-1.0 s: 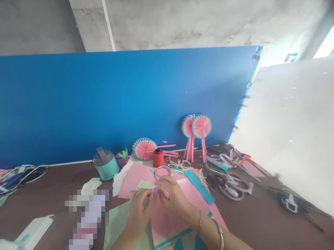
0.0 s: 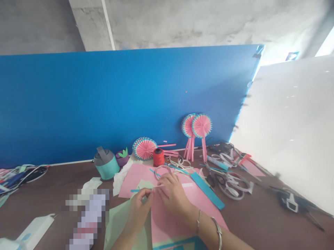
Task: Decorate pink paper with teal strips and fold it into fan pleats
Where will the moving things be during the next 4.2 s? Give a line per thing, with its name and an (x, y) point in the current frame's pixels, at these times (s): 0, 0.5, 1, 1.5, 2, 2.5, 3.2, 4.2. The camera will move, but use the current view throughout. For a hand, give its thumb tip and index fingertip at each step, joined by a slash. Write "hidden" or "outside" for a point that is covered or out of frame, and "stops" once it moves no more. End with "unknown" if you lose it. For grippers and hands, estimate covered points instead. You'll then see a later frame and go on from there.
pink paper sheet with teal trim: (175, 217) (174, 217) (174, 218) (174, 218) (175, 208) (176, 222) (179, 224) (179, 224)
white tape backing strip: (183, 185) (182, 185) (182, 186) (183, 186) (175, 169) (232, 152) hidden hidden
long teal paper strip: (142, 190) (142, 190) (142, 190) (142, 190) (142, 190) (142, 190) (150, 189) (155, 189)
left hand: (153, 192)/(152, 200) (152, 193)/(154, 197) (153, 193)/(155, 198) (153, 194)/(155, 198) (149, 188)/(148, 198) (147, 198)/(148, 201) (139, 194)/(143, 188) (150, 191)/(151, 192)
right hand: (161, 189)/(158, 188) (159, 191)/(157, 195) (159, 191)/(157, 195) (159, 192)/(158, 196) (182, 164)/(180, 166) (226, 154)/(228, 149) (186, 183)/(185, 181) (167, 193)/(160, 193)

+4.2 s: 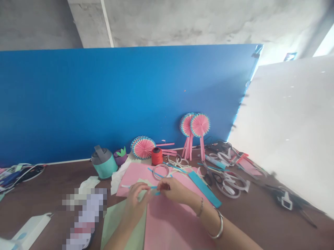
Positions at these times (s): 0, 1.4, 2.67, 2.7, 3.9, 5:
long teal paper strip: (152, 187) (158, 193) (161, 192) (161, 192) (166, 193) (168, 192)
left hand: (148, 190)/(149, 191) (148, 194)/(151, 180) (146, 190)/(149, 187) (146, 190)/(149, 188) (145, 193)/(146, 196) (145, 192)/(147, 196)
right hand: (165, 192)/(158, 192) (170, 189)/(166, 193) (181, 186)/(180, 190) (182, 187)/(180, 191) (187, 194)/(179, 190) (187, 196)/(179, 191)

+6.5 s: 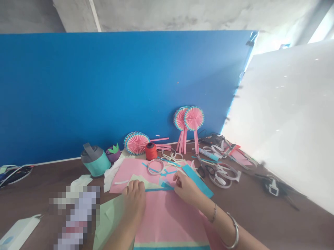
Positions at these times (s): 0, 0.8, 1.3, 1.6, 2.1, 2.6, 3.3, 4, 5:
left hand: (139, 190)/(142, 190) (139, 190)/(142, 190) (138, 190)/(142, 191) (139, 190)/(142, 191) (139, 190)/(142, 191) (139, 191)/(142, 191) (131, 187)/(134, 185) (167, 215)/(171, 197) (166, 215)/(149, 188)
right hand: (177, 187)/(175, 183) (178, 186)/(174, 183) (179, 186)/(174, 183) (178, 187)/(174, 183) (181, 191)/(174, 185) (181, 193)/(173, 187) (184, 173)/(176, 170) (175, 175)/(172, 174) (172, 177)/(171, 177)

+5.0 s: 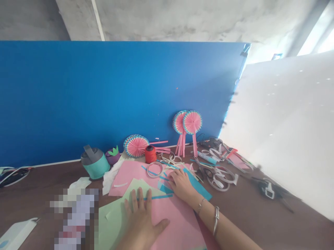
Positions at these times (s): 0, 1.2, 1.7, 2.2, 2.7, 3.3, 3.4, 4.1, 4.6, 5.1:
pink paper sheet with teal trim: (168, 224) (164, 226) (164, 227) stops
long teal paper strip: (156, 197) (149, 201) (149, 201) (146, 202) (145, 203) stops
left hand: (164, 219)/(148, 191) (167, 224)/(172, 212) (168, 223)/(172, 213) (166, 223)/(170, 211) (165, 221)/(169, 213) (165, 221)/(169, 212) (165, 220)/(168, 212) (166, 219)/(172, 206) (167, 219)/(170, 210) (166, 220)/(169, 213)
right hand: (171, 180)/(170, 180) (170, 180)/(170, 179) (170, 179)/(170, 179) (175, 191)/(169, 188) (178, 192)/(171, 195) (178, 193)/(172, 195) (178, 193)/(171, 194) (179, 193)/(172, 194) (183, 194)/(179, 193) unknown

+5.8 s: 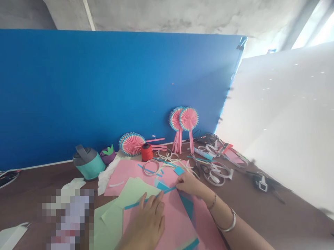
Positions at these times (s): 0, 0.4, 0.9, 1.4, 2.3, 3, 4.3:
pink paper sheet with teal trim: (159, 224) (159, 223) (159, 222) (160, 222) (160, 221) (157, 220) (153, 218)
long teal paper strip: (140, 203) (140, 202) (135, 205) (131, 211) (129, 214) (133, 208) (132, 204)
short teal paper strip: (170, 190) (170, 190) (167, 189) (165, 188) (168, 186) (167, 186) (165, 184)
left hand: (162, 215)/(165, 207) (161, 214)/(165, 206) (154, 205)/(160, 191) (155, 201)/(157, 188) (163, 187)/(159, 194) (162, 187)/(163, 192) (161, 187)/(162, 192)
right hand: (180, 188)/(182, 193) (180, 188)/(183, 191) (177, 184)/(178, 187) (172, 183)/(173, 185) (176, 184)/(174, 186) (174, 184)/(173, 187) (171, 183)/(170, 187)

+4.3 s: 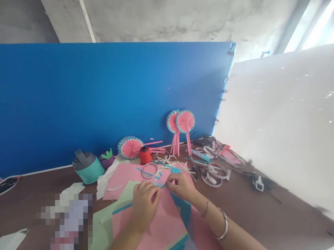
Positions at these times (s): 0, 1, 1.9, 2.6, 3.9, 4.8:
pink paper sheet with teal trim: (151, 221) (158, 218) (165, 210) (165, 210) (165, 217) (165, 217)
long teal paper strip: (129, 206) (131, 203) (149, 190) stops
short teal paper strip: (162, 186) (162, 187) (170, 185) stops
pale green paper strip: hidden hidden hidden (178, 166) (156, 187) (155, 192)
left hand: (158, 189)/(160, 194) (154, 184)/(154, 184) (165, 203)/(170, 208) (168, 235)/(173, 225) (139, 189)/(142, 190) (136, 194)/(134, 200)
right hand: (169, 185)/(168, 190) (170, 185)/(169, 188) (184, 164)/(181, 166) (183, 168)/(181, 170) (172, 184)/(170, 187) (177, 188)/(171, 186)

